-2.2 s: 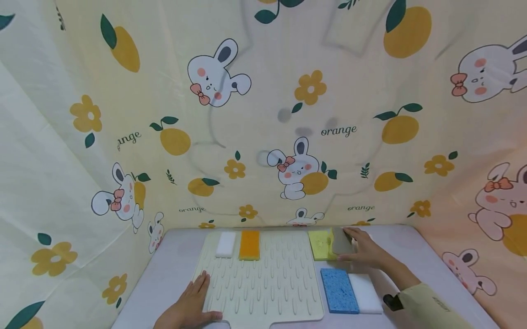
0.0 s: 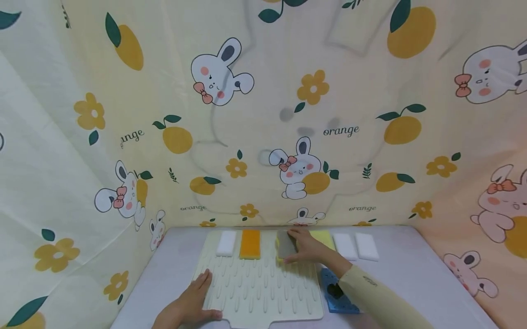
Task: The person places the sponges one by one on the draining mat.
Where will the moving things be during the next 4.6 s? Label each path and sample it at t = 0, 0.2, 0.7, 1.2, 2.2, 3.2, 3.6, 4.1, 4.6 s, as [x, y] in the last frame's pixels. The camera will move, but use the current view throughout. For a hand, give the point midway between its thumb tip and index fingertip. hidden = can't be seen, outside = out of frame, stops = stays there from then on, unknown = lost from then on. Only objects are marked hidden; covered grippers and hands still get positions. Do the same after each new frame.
grey and yellow sponge: [286, 246] [283, 246] [278, 246] [273, 245] stops
right hand: [291, 245] [288, 246] [282, 244] [277, 244] [277, 242] [296, 242] [307, 242] [323, 242] [340, 241]

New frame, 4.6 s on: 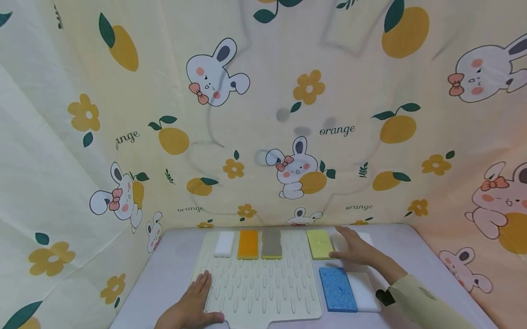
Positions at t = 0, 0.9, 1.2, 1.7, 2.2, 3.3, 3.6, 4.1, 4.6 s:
white sponge: [366, 238] [366, 238] [366, 238] [361, 243] [362, 243] [360, 240] [356, 239] [344, 239] [332, 240]
right hand: [337, 240] [361, 240] [364, 240] [364, 242] [365, 243] [364, 240] [360, 239] [347, 239] [336, 239]

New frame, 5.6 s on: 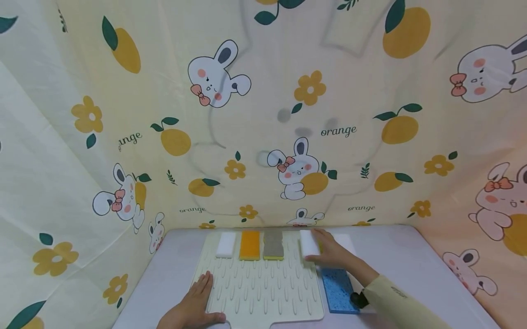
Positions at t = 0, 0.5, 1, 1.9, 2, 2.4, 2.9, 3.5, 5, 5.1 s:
white sponge: [309, 244] [302, 244] [297, 245] stops
right hand: [313, 243] [306, 242] [301, 244] [299, 244] [299, 244] [299, 244] [309, 244] [330, 251] [362, 282] [362, 283]

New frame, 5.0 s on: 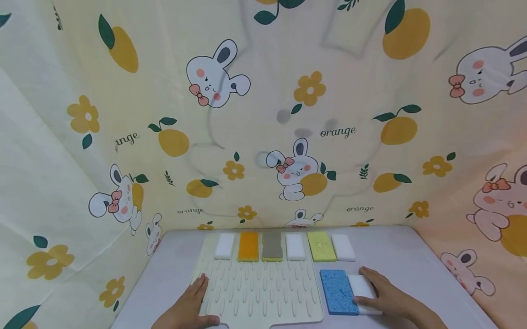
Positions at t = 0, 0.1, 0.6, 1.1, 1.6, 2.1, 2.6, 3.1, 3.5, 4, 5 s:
white sponge: [361, 290] [361, 290] [361, 290] [364, 294] [365, 286] [350, 278] [332, 275] [312, 273] [298, 273] [278, 276] [241, 281]
right hand: [361, 283] [361, 284] [367, 291] [368, 291] [370, 283] [354, 277] [337, 273] [318, 271] [304, 270] [284, 274] [246, 280]

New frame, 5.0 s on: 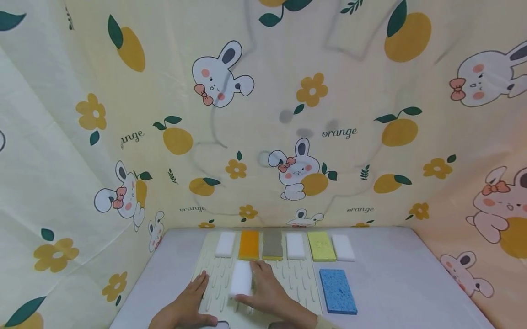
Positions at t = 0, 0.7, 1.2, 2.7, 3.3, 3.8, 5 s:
white sponge: [241, 279] [225, 281] [219, 285] stops
right hand: [247, 278] [232, 279] [227, 281] [247, 276] [271, 271] [289, 269] [331, 282]

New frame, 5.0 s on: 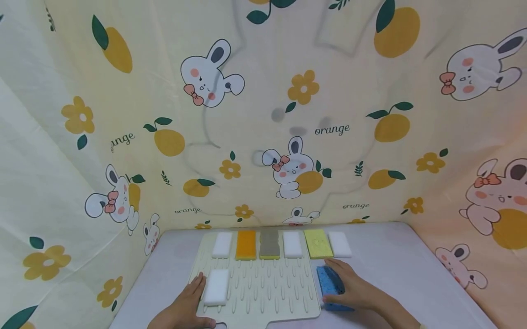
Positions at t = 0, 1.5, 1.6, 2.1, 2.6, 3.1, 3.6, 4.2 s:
blue sponge: [331, 286] [333, 287] [333, 287] [326, 281] [318, 277] [307, 279] [297, 279] [286, 277]
right hand: [328, 279] [338, 286] [338, 285] [332, 280] [324, 276] [312, 277] [302, 277] [291, 276]

